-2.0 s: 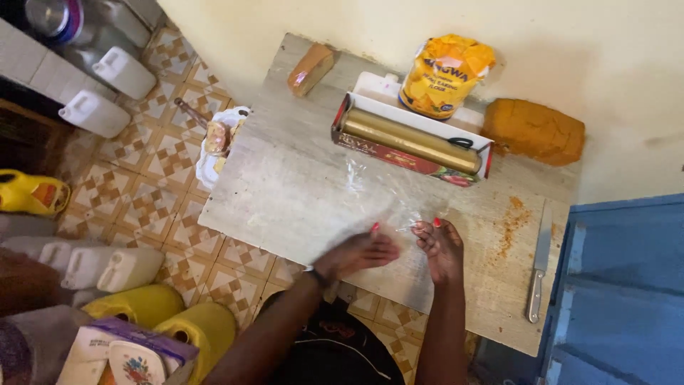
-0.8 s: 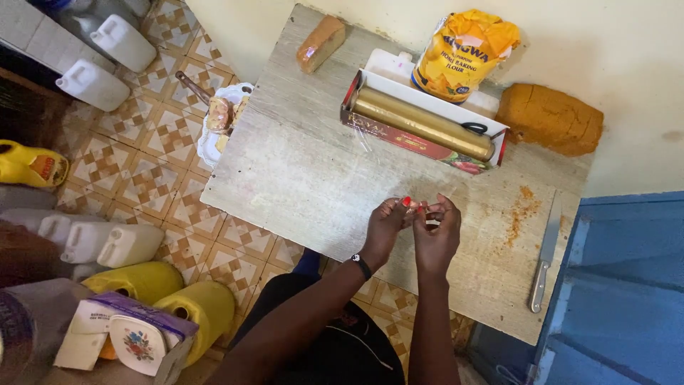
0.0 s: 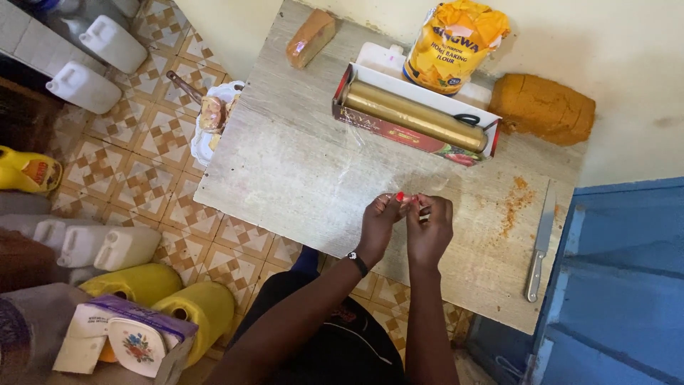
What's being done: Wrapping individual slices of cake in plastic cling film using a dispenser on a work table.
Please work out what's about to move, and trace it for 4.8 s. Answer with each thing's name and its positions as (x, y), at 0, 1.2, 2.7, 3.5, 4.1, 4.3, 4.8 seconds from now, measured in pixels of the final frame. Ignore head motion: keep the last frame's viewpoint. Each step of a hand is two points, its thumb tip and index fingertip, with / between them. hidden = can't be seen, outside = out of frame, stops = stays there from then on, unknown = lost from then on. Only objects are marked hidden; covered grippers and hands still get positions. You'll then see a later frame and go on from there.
clear cling film sheet: (395, 176) (394, 175) (395, 182) (405, 192) (395, 192) (410, 167) (455, 95)
left hand: (399, 193)/(408, 199) (401, 196)/(410, 199) (396, 192)/(401, 202) (387, 191)/(387, 191) (323, 179)/(329, 183) (333, 128)/(332, 140) outside/(375, 24)
right hand: (418, 205)/(422, 197) (419, 202)/(420, 201) (465, 224)/(435, 218) (456, 231)/(446, 234) (459, 228)/(449, 233) (493, 188)/(488, 190) (566, 91)/(566, 89)

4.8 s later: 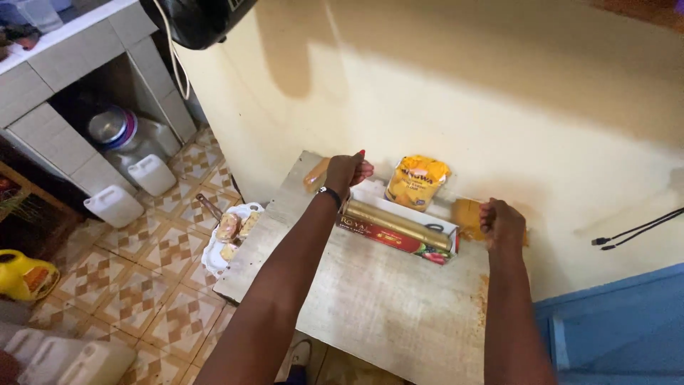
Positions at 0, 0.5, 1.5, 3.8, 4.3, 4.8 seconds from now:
yellow cake slice: (517, 227) (517, 227) (517, 227) (517, 227) (516, 223) (530, 249)
clear cling film sheet: (422, 209) (442, 173) (373, 324) (367, 297) stops
left hand: (363, 151)/(366, 163) (368, 98)/(375, 111) outside unknown
right hand: (487, 202)/(488, 202) (559, 167)/(552, 162) unknown

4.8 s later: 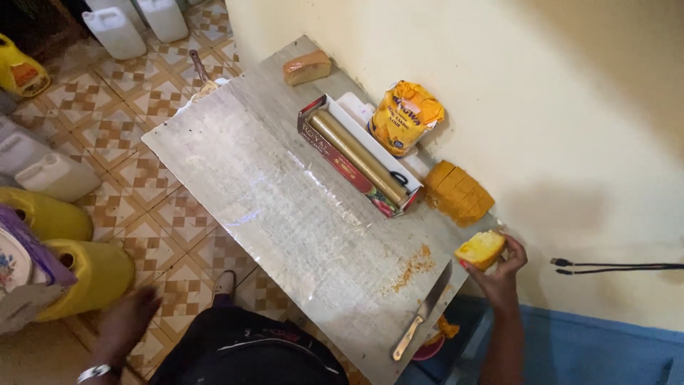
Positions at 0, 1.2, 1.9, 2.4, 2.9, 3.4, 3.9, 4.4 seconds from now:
yellow cake slice: (481, 249) (282, 367) (282, 258) (284, 243) (283, 236) (283, 236) (283, 236) (268, 250)
clear cling film sheet: (294, 225) (294, 225) (294, 225) (294, 225) (298, 233) (307, 239) (308, 221) (303, 230)
left hand: (163, 297)/(158, 290) (121, 290)/(182, 212) (184, 274)/(227, 229) (216, 231)/(224, 195) (199, 225)/(212, 208) (215, 252)/(215, 252) (243, 184)/(255, 192) (245, 211)/(253, 218)
right hand: (463, 267)/(506, 241) outside/(317, 353) (258, 248)/(297, 259) (284, 234)/(308, 254) (268, 285)/(276, 287) (268, 310)/(267, 309) (330, 265)/(320, 260) (303, 261)/(293, 249)

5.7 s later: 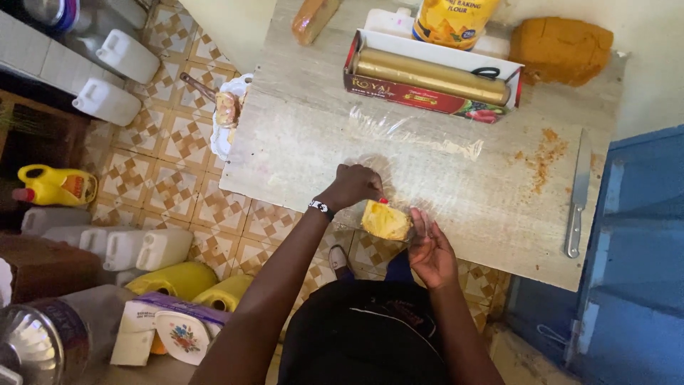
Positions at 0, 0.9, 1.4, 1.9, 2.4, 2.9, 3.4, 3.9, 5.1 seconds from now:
yellow cake slice: (386, 220) (385, 221) (384, 218) (388, 208) (396, 205) (400, 213) (381, 207) (381, 207) (388, 200)
kitchen knife: (578, 194) (578, 194) (578, 194) (578, 194) (578, 194) (580, 205) (443, 195) (590, 229) (518, 184)
clear cling film sheet: (401, 176) (400, 179) (402, 172) (408, 167) (408, 163) (408, 162) (395, 166) (390, 167) (397, 175)
left hand: (385, 200)/(381, 194) (385, 201)/(380, 192) (381, 242)/(383, 192) (390, 213)/(357, 178) (401, 228)/(382, 206) (395, 227)/(405, 203) (354, 223)/(349, 201) (343, 211)/(347, 207) (388, 233)/(359, 198)
right hand: (435, 227)/(424, 213) (378, 241)/(395, 204) (384, 237)/(394, 201) (406, 212)/(419, 189) (566, 209)/(580, 201) (574, 219)/(570, 213) (430, 185)/(427, 188) (579, 241)/(561, 224) (388, 240)/(406, 210)

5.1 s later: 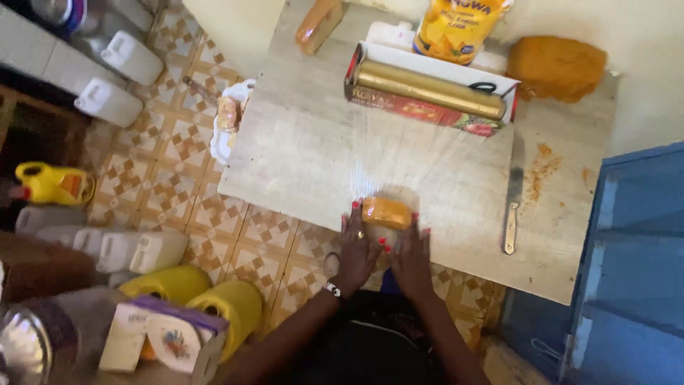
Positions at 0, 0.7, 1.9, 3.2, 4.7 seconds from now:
yellow cake slice: (386, 212) (303, 257) (322, 230) (292, 56) (292, 73)
kitchen knife: (514, 195) (514, 195) (514, 195) (497, 204) (518, 195)
sliced cake loaf: (557, 67) (557, 67) (557, 67) (557, 67) (574, 68)
clear cling film sheet: (395, 187) (317, 248) (327, 228) (290, 57) (292, 73)
left hand: (385, 244)/(358, 209) (242, 276)/(276, 224) (285, 215)/(323, 198) (312, 48)/(298, 29) (577, 53)/(532, 47)
right hand: (385, 251)/(404, 222) (311, 311)/(330, 247) (397, 212)/(370, 202) (504, 269)/(500, 252) (646, 52)/(622, 50)

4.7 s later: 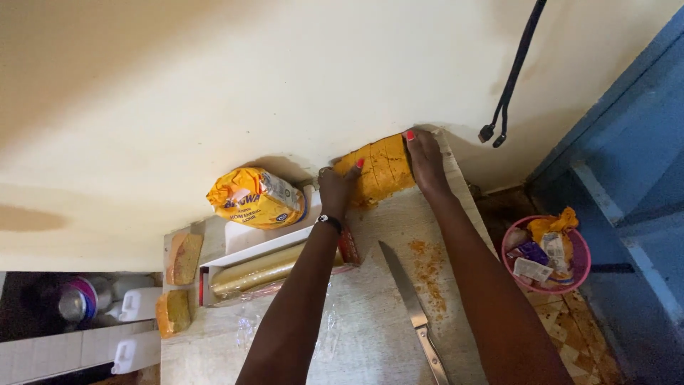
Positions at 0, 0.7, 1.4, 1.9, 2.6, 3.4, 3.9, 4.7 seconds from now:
clear cling film sheet: (310, 329) (310, 329) (310, 329) (302, 313) (297, 312) (294, 345) stops
left hand: (365, 160)/(338, 168) (358, 154)/(342, 162) (182, 369)/(167, 359) (235, 316)/(234, 310) (241, 312)/(234, 305) outside outside outside
right hand: (410, 131)/(402, 131) (416, 130)/(406, 132) (440, 256)/(436, 250) (333, 295)/(338, 286) (335, 341)/(336, 334) (338, 372)/(338, 365) (340, 373)/(342, 369) (351, 376)/(356, 383)

